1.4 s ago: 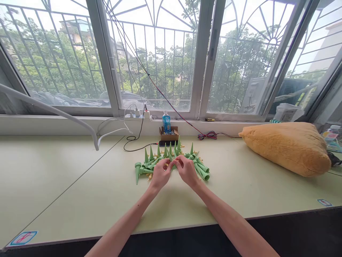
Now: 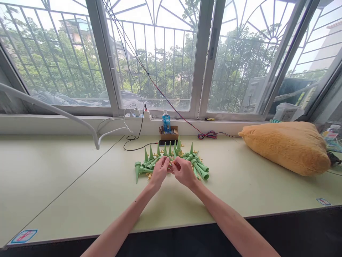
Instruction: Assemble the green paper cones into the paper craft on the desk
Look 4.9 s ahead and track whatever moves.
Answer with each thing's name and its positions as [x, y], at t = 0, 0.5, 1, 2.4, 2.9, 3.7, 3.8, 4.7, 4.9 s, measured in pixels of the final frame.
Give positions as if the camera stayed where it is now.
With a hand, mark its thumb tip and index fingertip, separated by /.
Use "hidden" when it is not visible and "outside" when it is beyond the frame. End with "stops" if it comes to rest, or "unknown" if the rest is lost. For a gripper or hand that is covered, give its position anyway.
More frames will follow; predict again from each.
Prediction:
left hand: [172, 158]/[172, 162] [173, 158]/[172, 162] [173, 158]/[172, 162] [173, 159]/[172, 163] [173, 159]/[172, 163] [173, 166]/[167, 171] [172, 168]/[167, 172] [157, 158]/[159, 160] [156, 156]/[156, 161]
right hand: [173, 164]/[174, 168] [173, 163]/[175, 168] [174, 163]/[176, 168] [174, 164]/[174, 169] [173, 164]/[174, 168] [184, 154]/[181, 158] [183, 154]/[180, 158] [180, 158]/[178, 163] [178, 154]/[179, 161]

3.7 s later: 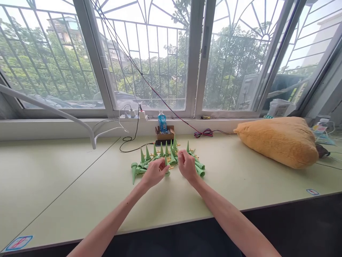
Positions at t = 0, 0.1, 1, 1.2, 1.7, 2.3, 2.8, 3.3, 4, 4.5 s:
small yellow paper piece: hidden hidden hidden hidden hidden hidden [160, 165] [161, 163] [167, 162] [166, 162]
left hand: [170, 166]/[164, 170] [170, 167]/[164, 171] [154, 158]/[156, 161] [153, 157]/[153, 161] [161, 168]/[160, 170] [161, 169]/[162, 171] [160, 169]/[161, 172] [161, 164]/[162, 166] [166, 166]/[167, 166] [167, 167]/[167, 165]
right hand: [180, 153]/[177, 157] [179, 153]/[177, 158] [176, 157]/[175, 162] [174, 154]/[176, 160] [177, 152]/[180, 157] [174, 158]/[178, 163] [173, 159]/[177, 165] [173, 159]/[176, 165] [168, 162]/[168, 166] [167, 165]/[167, 168]

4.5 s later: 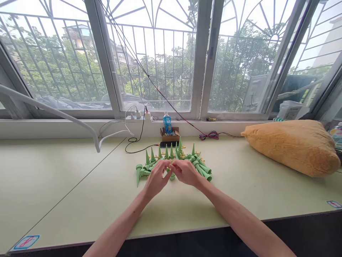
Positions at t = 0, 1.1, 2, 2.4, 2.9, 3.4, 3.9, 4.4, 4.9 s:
green paper cone: [172, 174] [172, 173] [162, 161] stops
left hand: [171, 169]/[171, 167] [173, 173]/[171, 175] [167, 161]/[167, 161] [168, 162]/[169, 161] [168, 162]/[169, 161] [168, 163]/[169, 162] [169, 164]/[169, 164] stops
right hand: [172, 167]/[172, 170] [177, 160]/[177, 162] [176, 160]/[175, 163] [174, 162]/[173, 165] [173, 164]/[172, 166] [172, 165]/[171, 167] [173, 165]/[177, 171] stops

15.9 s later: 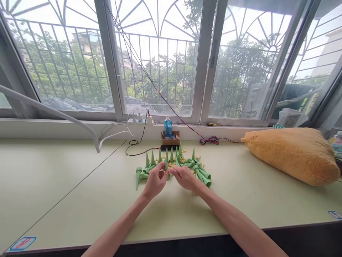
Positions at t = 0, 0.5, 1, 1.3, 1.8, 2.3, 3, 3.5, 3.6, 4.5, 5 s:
green paper cone: [166, 166] [167, 167] [168, 167] [169, 169] [171, 172] [168, 172] [165, 173] [169, 171] [169, 172] [149, 143] [151, 150]
small yellow paper piece: [169, 169] [170, 169] [170, 169] [171, 169] [171, 168] [172, 168] [172, 167] [172, 167] [171, 167] [154, 144] [155, 151]
left hand: [170, 170]/[169, 170] [170, 171]/[169, 170] [171, 171]/[169, 171] [172, 172]/[170, 172] [174, 174]/[172, 170] [171, 172]/[170, 169] [168, 172]/[169, 170] [171, 173]/[174, 170] [172, 174]/[174, 171] [154, 145]/[150, 149] [155, 152]/[151, 154]
right hand: [172, 170]/[175, 178] [171, 170]/[175, 180] [172, 168]/[174, 178] [174, 165]/[177, 172] [171, 169]/[177, 174] [183, 157]/[183, 161] [181, 159]/[178, 161] [174, 166]/[173, 171] [174, 166]/[173, 171] [179, 160]/[177, 161] [179, 161]/[177, 163]

